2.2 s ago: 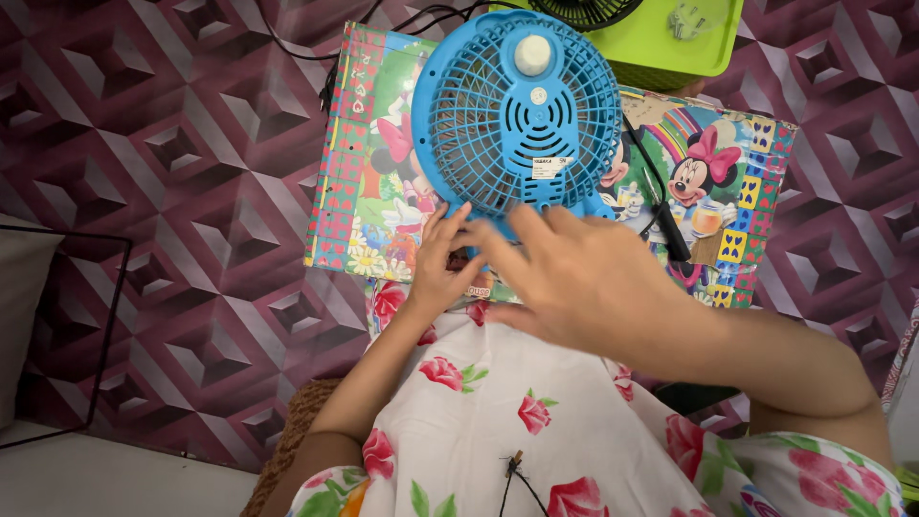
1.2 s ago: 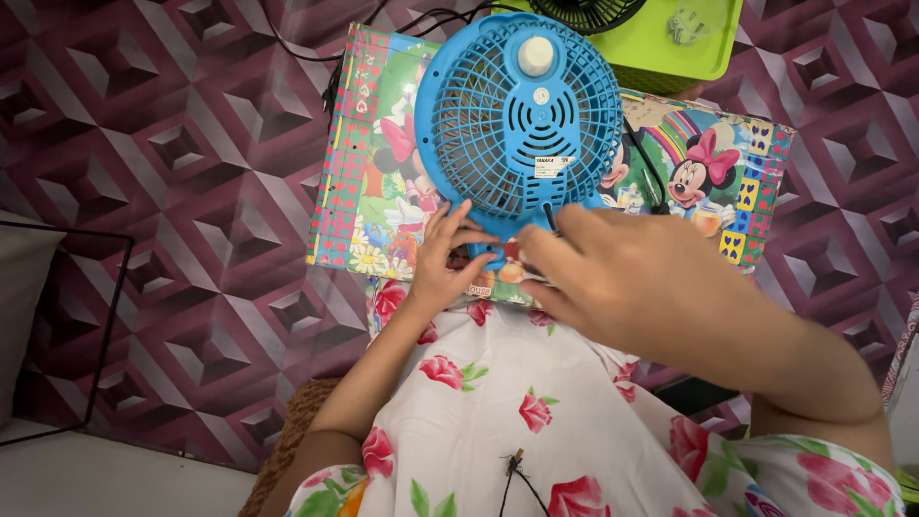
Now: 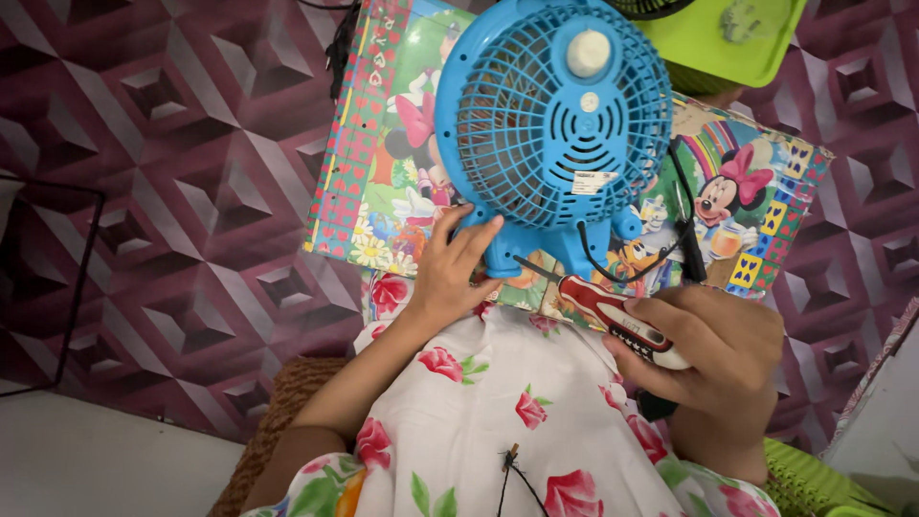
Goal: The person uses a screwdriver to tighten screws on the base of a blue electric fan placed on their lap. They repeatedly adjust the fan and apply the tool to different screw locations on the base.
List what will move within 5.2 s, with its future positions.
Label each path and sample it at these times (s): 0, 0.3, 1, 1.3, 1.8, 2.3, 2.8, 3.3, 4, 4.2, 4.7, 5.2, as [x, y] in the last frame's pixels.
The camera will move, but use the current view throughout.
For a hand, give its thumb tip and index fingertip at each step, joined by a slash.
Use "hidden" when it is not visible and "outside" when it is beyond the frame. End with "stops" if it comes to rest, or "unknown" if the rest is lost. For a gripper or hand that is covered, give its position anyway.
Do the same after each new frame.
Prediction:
screwdriver with stars-and-stripes handle: [603, 309] [585, 297] [543, 291] [537, 290] [540, 282] [534, 297] [527, 288] [527, 283] [527, 276] stops
right hand: [607, 333]/[639, 306] [590, 317]/[619, 288] [535, 322]/[552, 289] [525, 315]/[551, 287] [551, 325]/[567, 276] [565, 349]/[519, 303] [535, 332]/[530, 277] [542, 306]/[524, 272] [553, 314]/[517, 273] [528, 303]/[529, 245] [553, 324]/[520, 284] [524, 297]/[527, 247]

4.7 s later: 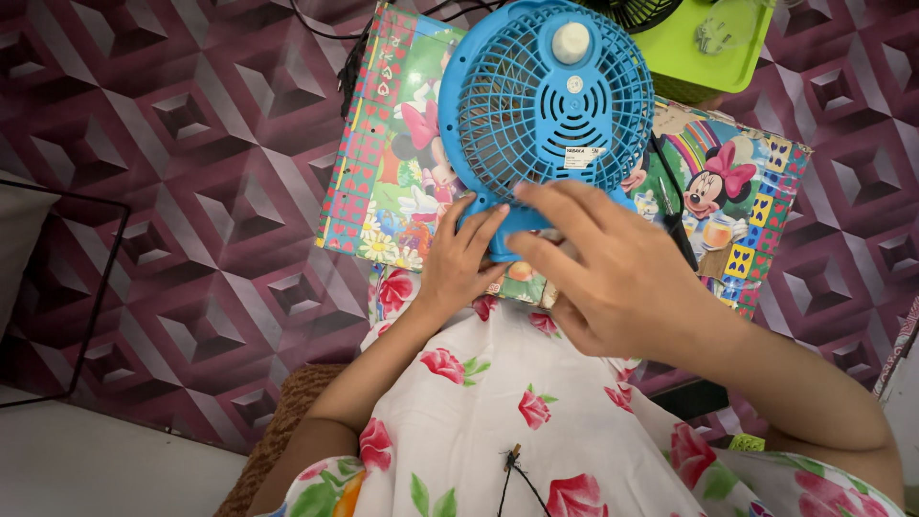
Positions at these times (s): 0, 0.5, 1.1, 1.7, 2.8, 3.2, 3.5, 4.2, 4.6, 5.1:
blue electric fan: [546, 116] [547, 116] [546, 114] [548, 117] [539, 141] stops
screwdriver with stars-and-stripes handle: [535, 247] [535, 245] [544, 249] [573, 243] [637, 240] [638, 242] [759, 235] [758, 217] [755, 212] [753, 208]
small metal screw: hidden hidden hidden hidden [520, 235] [531, 236] [531, 201] hidden hidden hidden
left hand: [510, 261]/[503, 205] [511, 259]/[504, 205] [509, 258]/[504, 203] [511, 259]/[506, 205] [522, 246]/[519, 210] [520, 242]/[524, 228] [525, 209]/[529, 191] [739, 40]/[743, 41] [721, 48]/[735, 37] [692, 85]/outside
right hand: [556, 284]/[524, 242] [528, 266]/[529, 216] [543, 274]/[535, 211] [573, 265]/[572, 229] [711, 241]/[715, 224] [711, 245]/[709, 229] [800, 254]/[795, 237] [790, 246]/[785, 234] [790, 240]/[785, 231] [783, 234]/[780, 224]

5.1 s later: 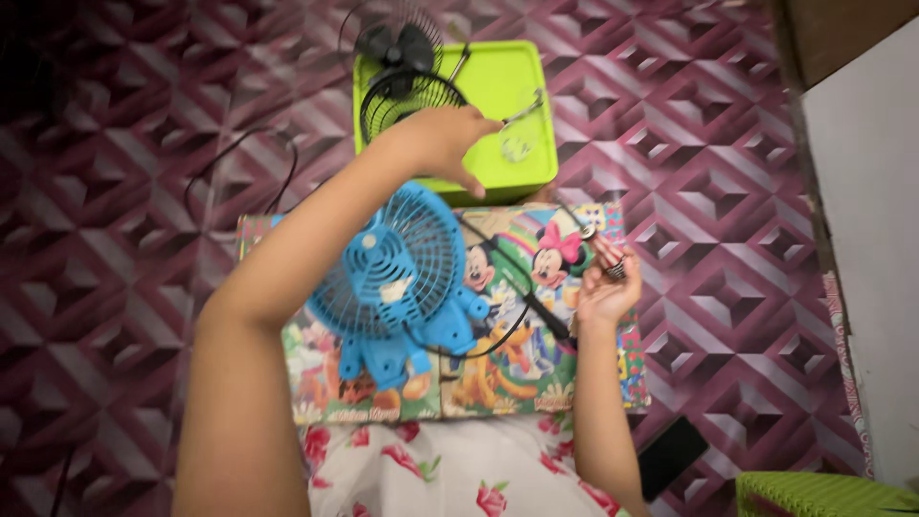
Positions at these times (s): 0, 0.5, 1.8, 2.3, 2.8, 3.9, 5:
screwdriver with stars-and-stripes handle: [600, 248] [596, 258] [517, 383] [506, 329] [501, 351] [411, 384] [388, 420]
left hand: [474, 196]/[498, 124] [434, 405]/[436, 365] [404, 405]/[405, 396] [412, 395]/[409, 366] [420, 392]/[407, 359] [423, 390]/[405, 357] [428, 381]/[405, 345]
right hand: [632, 260]/[627, 252] [633, 266]/[625, 257] [539, 389]/[566, 357] [527, 320]/[556, 307] [520, 344]/[549, 325] [404, 407]/[404, 389] [398, 432]/[369, 401]

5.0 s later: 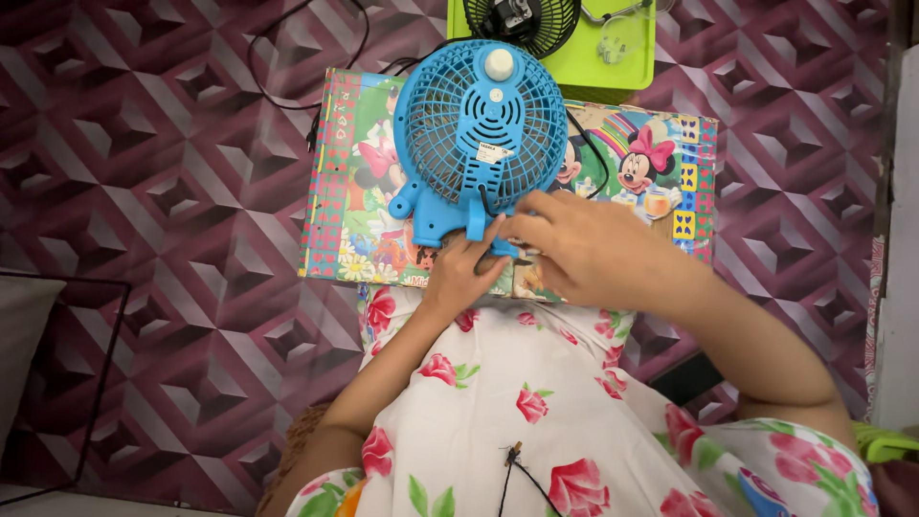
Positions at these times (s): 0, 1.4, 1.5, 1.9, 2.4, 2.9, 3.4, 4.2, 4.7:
right hand: [527, 263]/[509, 225] [532, 255]/[525, 230] [541, 254]/[516, 229] [531, 256]/[506, 223] [524, 252]/[530, 210] [542, 254]/[526, 230] [528, 257]/[529, 209] [540, 258]/[529, 215] [544, 265]/[521, 220]

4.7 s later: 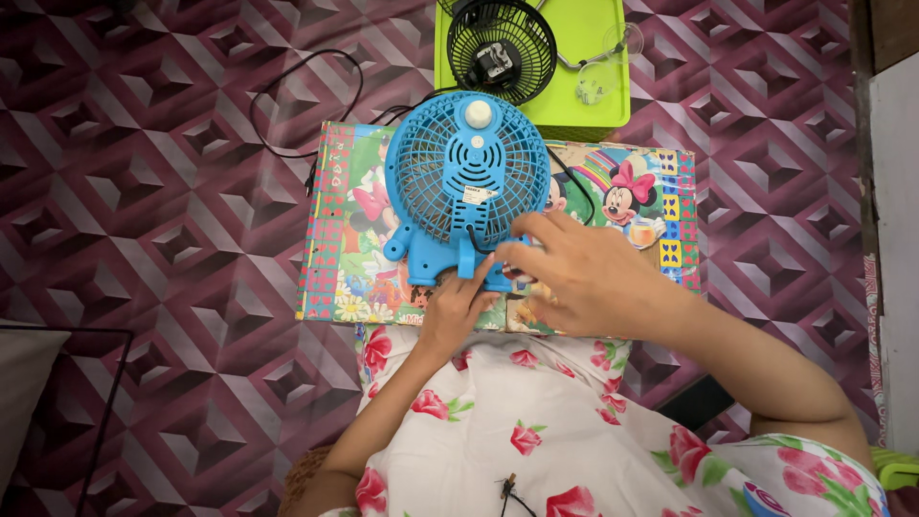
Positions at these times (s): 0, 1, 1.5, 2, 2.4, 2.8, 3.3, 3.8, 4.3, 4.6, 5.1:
screwdriver with stars-and-stripes handle: [514, 267] [519, 264] [538, 259] [621, 247] [605, 250] [578, 256] [548, 262] [527, 263] [531, 252] [521, 254] [532, 266]
left hand: [496, 296]/[491, 255] [494, 297]/[489, 256] [494, 297]/[489, 255] [494, 296]/[490, 255] [496, 303]/[490, 259] [493, 305]/[491, 265] [496, 310]/[495, 274] stops
right hand: [532, 298]/[505, 256] [516, 283]/[506, 241] [534, 276]/[535, 233] [635, 244]/[662, 213] [619, 249]/[645, 222] [579, 263]/[601, 231] [548, 278]/[556, 242] [528, 288]/[523, 254] [509, 289]/[496, 247] [518, 282]/[505, 241] [516, 286]/[519, 246]

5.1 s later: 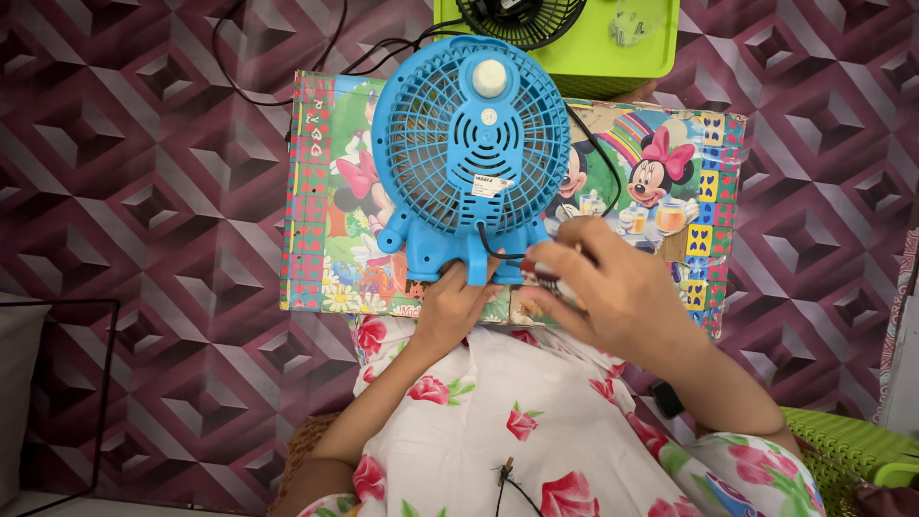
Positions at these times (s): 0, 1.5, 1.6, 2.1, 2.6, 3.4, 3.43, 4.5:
screwdriver with stars-and-stripes handle: [549, 276] [597, 279] [612, 274] [599, 276] [568, 268] [545, 272] [544, 272] [549, 262]
right hand: [526, 296]/[534, 253] [586, 289]/[632, 258] [604, 281]/[657, 252] [593, 282]/[635, 251] [554, 275]/[584, 247] [530, 292]/[531, 256] [533, 294]/[534, 257] [546, 275]/[569, 239]

